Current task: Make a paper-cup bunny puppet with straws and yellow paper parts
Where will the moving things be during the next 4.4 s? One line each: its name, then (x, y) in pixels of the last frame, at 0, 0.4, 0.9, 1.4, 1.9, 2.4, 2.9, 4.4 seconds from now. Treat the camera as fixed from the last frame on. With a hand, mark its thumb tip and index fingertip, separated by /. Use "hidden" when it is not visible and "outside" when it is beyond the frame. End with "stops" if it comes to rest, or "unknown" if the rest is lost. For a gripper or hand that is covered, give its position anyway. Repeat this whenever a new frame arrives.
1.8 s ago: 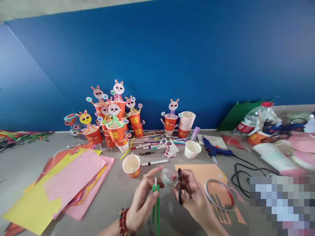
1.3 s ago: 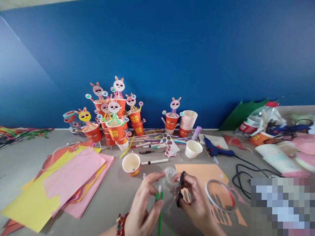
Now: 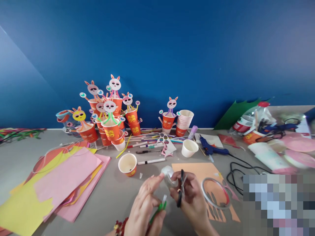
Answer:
bundle of green and white straws: (158, 211) (164, 214) (159, 212) (157, 217) (159, 223) (161, 221) (163, 221) (146, 209)
left hand: (157, 208)/(162, 211) (159, 208)/(165, 217) (156, 209)/(162, 213) (156, 209)/(161, 216) (157, 214)/(162, 220) (159, 212)/(163, 218) (158, 212)/(162, 219) (150, 205)/(154, 209)

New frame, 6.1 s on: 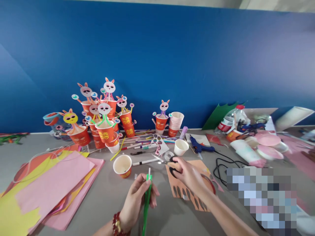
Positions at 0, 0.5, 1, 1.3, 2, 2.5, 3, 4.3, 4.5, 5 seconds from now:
bundle of green and white straws: (147, 201) (149, 203) (150, 203) (147, 200) (156, 202) (156, 198) (156, 188) (166, 176) (170, 174) (184, 175)
black-handled scissors: (168, 165) (175, 173) (180, 175) stops
orange paper cup with yellow print: (123, 166) (123, 166) (123, 166) (123, 166) (123, 166) (123, 166) (123, 166) (123, 166) (123, 166) (132, 175)
left hand: (150, 178)/(148, 184) (148, 180)/(149, 183) (152, 185)/(149, 184) (153, 185)/(148, 184) (160, 189)/(154, 190) (162, 194)/(159, 196) (161, 191)/(158, 195) (161, 191)/(162, 195) (140, 177)/(139, 168) (133, 183)/(130, 162)
right hand: (174, 170)/(172, 161) (182, 181)/(181, 173) (160, 185)/(163, 189) (154, 180)/(159, 189) (154, 183)/(162, 188) (155, 181)/(160, 184) (155, 185)/(158, 184) (165, 168)/(165, 170) (171, 163)/(169, 163) unknown

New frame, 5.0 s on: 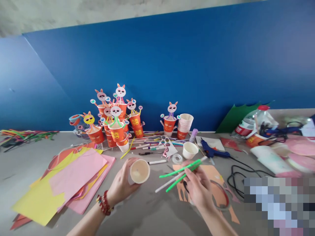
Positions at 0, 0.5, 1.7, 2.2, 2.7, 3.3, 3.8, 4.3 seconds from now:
bundle of green and white straws: (184, 178) (195, 182) (144, 197) stops
orange paper cup with yellow print: (139, 172) (158, 181) (148, 179) (158, 184) (155, 182) (137, 170) (131, 165) (147, 176)
left hand: (140, 180)/(138, 160) (161, 195)/(157, 167) (142, 170)/(146, 161) (150, 177)/(152, 161) (148, 176)/(153, 163) (135, 162)/(144, 162) (126, 159)/(136, 155) (140, 167)/(152, 168)

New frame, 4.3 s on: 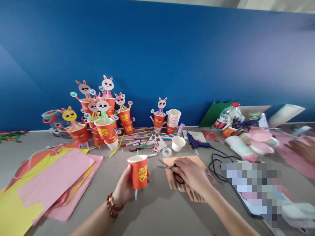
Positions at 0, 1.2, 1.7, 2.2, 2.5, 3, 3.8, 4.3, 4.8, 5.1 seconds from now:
black-handled scissors: hidden (175, 165) (170, 172) (173, 177) (175, 179) (168, 179) (168, 183) (168, 181) (169, 180) (170, 189)
orange paper cup with yellow print: (139, 172) (137, 174) (136, 170) (143, 173) (150, 179) (149, 181) (148, 176) (148, 172) (147, 169) (147, 169)
left hand: (131, 164)/(143, 164) (133, 169)/(139, 158) (136, 169)/(133, 154) (137, 171)/(136, 156) (145, 179)/(146, 163) (148, 178)/(150, 177) (146, 175)/(149, 175) stops

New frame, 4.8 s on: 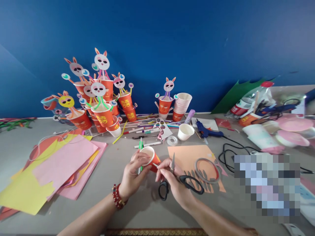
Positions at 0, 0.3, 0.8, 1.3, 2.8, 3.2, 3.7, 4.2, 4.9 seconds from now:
black-handled scissors: (174, 176) (174, 187) (174, 173) (186, 180) (181, 181) (181, 175) (182, 164) stops
orange paper cup with yellow print: (150, 159) (150, 159) (143, 155) (151, 154) (148, 156) (147, 153) (151, 148) stops
left hand: (150, 166)/(153, 163) (150, 166)/(152, 165) (146, 165)/(153, 163) (145, 161)/(148, 160) (149, 166)/(154, 166) (150, 162)/(156, 163) (154, 158)/(164, 154) (156, 156)/(165, 152) (155, 157)/(166, 150)
right hand: (162, 168)/(160, 171) (161, 173)/(157, 177) (162, 166)/(157, 161) (170, 167)/(166, 167) (165, 171)/(159, 172) (165, 165)/(160, 168) (171, 156)/(166, 161) (170, 157)/(165, 159) (172, 155)/(167, 160)

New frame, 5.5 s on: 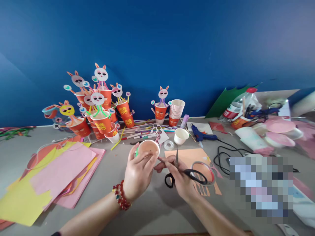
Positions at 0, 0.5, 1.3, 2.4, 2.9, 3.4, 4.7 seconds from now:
black-handled scissors: (178, 170) (177, 182) (179, 172) (179, 174) (177, 168) (181, 177) (180, 176)
orange paper cup with yellow print: (149, 151) (149, 157) (153, 152) (156, 154) (151, 152) stops
right hand: (166, 161)/(160, 164) (163, 172)/(157, 168) (165, 162)/(162, 163) (165, 162)/(162, 165) (164, 159)/(162, 163) (164, 165)/(160, 167) (164, 164)/(160, 167)

